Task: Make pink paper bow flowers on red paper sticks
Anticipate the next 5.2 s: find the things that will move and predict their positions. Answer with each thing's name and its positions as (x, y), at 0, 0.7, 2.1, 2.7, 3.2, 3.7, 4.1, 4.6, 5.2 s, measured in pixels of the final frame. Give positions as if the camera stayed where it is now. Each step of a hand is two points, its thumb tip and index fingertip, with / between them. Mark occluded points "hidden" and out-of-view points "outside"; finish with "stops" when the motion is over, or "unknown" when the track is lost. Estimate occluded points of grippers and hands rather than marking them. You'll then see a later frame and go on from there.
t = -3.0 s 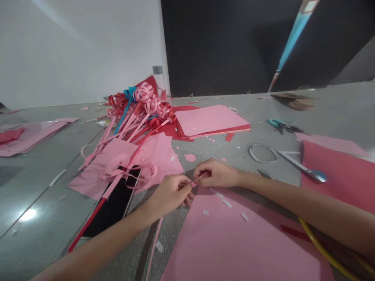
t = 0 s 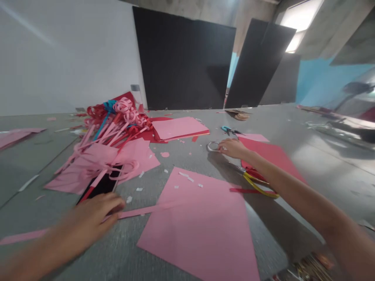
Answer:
long pink paper strip: (129, 214) (102, 222) (102, 222) (102, 222) (102, 222) (102, 222) (102, 222) (118, 218) (119, 224)
thin white tape roll: (214, 147) (193, 187) hidden (227, 175) stops
left hand: (121, 209)/(126, 207) (191, 188)/(187, 172) (183, 184)/(174, 173) (193, 201)/(195, 185) (189, 192)/(193, 177) (194, 193)/(190, 171) (193, 203)/(195, 199) (186, 204)/(195, 196) (192, 204)/(190, 199)
right hand: (220, 150)/(218, 151) (195, 189)/(187, 184) unknown

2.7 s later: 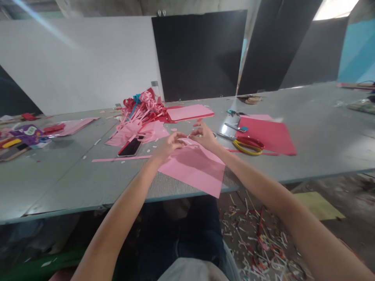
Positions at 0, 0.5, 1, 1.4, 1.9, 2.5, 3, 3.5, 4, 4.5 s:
long pink paper strip: (134, 158) (134, 158) (134, 158) (134, 158) (141, 158) (142, 160) (139, 157) (143, 156) stops
left hand: (183, 146)/(186, 138) (182, 143)/(185, 134) (187, 148)/(184, 132) (186, 154)/(189, 153) (182, 154)/(189, 151) (185, 153)/(185, 152) (185, 139)/(186, 138) (186, 136)/(187, 131) stops

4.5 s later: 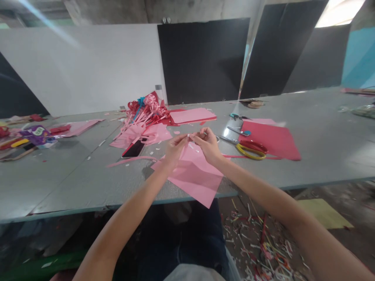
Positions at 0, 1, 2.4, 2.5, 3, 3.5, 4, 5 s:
left hand: (190, 138)/(191, 136) (189, 138)/(191, 135) (189, 140)/(190, 141) (187, 138)/(189, 140) (185, 137)/(186, 138) (186, 142)/(187, 142) (183, 138)/(182, 141) (186, 139)/(185, 141)
right hand: (192, 135)/(202, 135) (192, 135)/(202, 135) (191, 137)/(203, 137) (190, 137)/(201, 137) (191, 133)/(189, 138) (190, 141)/(189, 144) (186, 141)/(185, 140) (190, 140)/(188, 143)

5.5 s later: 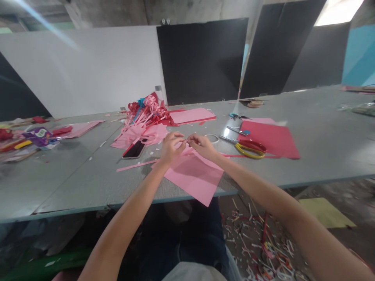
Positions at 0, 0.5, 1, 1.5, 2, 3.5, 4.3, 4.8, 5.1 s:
long pink paper strip: (154, 162) (154, 161) (154, 161) (154, 162) (152, 162) (173, 160) (192, 153) stops
red paper strip: (250, 156) (250, 156) (250, 156) (250, 156) (250, 156) (237, 153) (222, 147) (210, 154) (204, 156)
left hand: (188, 141)/(187, 142) (187, 141)/(187, 143) (186, 141)/(187, 144) (178, 139)/(178, 143) (175, 141)/(184, 139) (176, 130)/(173, 134) (187, 144)/(185, 152) (180, 138)/(176, 148) (183, 138)/(178, 148)
right hand: (190, 142)/(187, 144) (189, 143)/(187, 145) (188, 143)/(187, 145) (190, 143)/(188, 145) (189, 144)/(186, 146) (221, 152)/(219, 150) (202, 140)/(203, 144) (193, 136)/(194, 138) (190, 143)/(191, 142)

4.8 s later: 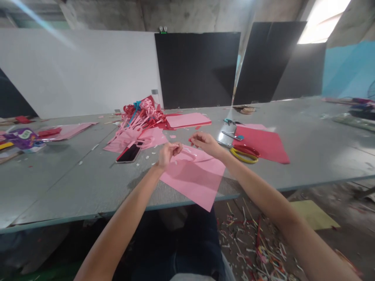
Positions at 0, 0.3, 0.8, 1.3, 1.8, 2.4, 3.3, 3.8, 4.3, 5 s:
long pink paper strip: (186, 156) (186, 158) (185, 157) (185, 158) (185, 159) (185, 158) (185, 157) (185, 157) (185, 157) (201, 138)
red paper strip: (207, 159) (202, 162) (207, 158) (204, 159) (207, 162) (206, 161) (204, 161) (204, 162) (202, 161) (229, 139)
left hand: (177, 143)/(172, 153) (180, 143)/(174, 153) (185, 148)/(185, 153) (186, 147)/(188, 150) (184, 147)/(185, 150) (183, 147)/(184, 152) (184, 149)/(187, 152) (186, 149)/(186, 154) (185, 150)/(185, 153) (180, 148)/(184, 154)
right hand: (190, 141)/(190, 143) (187, 148)/(187, 147) (192, 145)/(193, 141) (191, 146)/(193, 143) (194, 144)/(191, 149) (189, 148)/(189, 149) (189, 149)/(190, 153) (189, 150)/(190, 153) (188, 151)/(187, 154) (222, 130)/(221, 131)

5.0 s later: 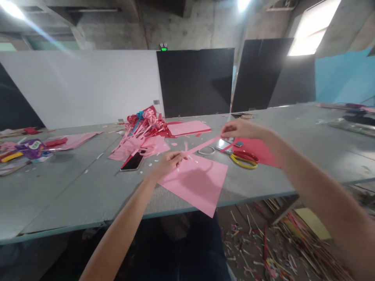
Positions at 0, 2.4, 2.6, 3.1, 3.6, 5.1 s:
long pink paper strip: (202, 146) (244, 158) stops
red paper strip: (229, 146) (264, 143) stops
thin white tape roll: (206, 151) (205, 149) (204, 151) (190, 151) (187, 150) (192, 152)
left hand: (183, 155)/(186, 161) (175, 173)/(179, 173) (182, 161)/(184, 161) (187, 147)/(184, 142) (181, 145)/(178, 146) (183, 161)/(184, 152)
right hand: (222, 137)/(221, 139) (205, 150)/(205, 150) (208, 155)/(207, 156) (190, 151)/(184, 149) (188, 154)/(184, 153) (192, 151)/(184, 146)

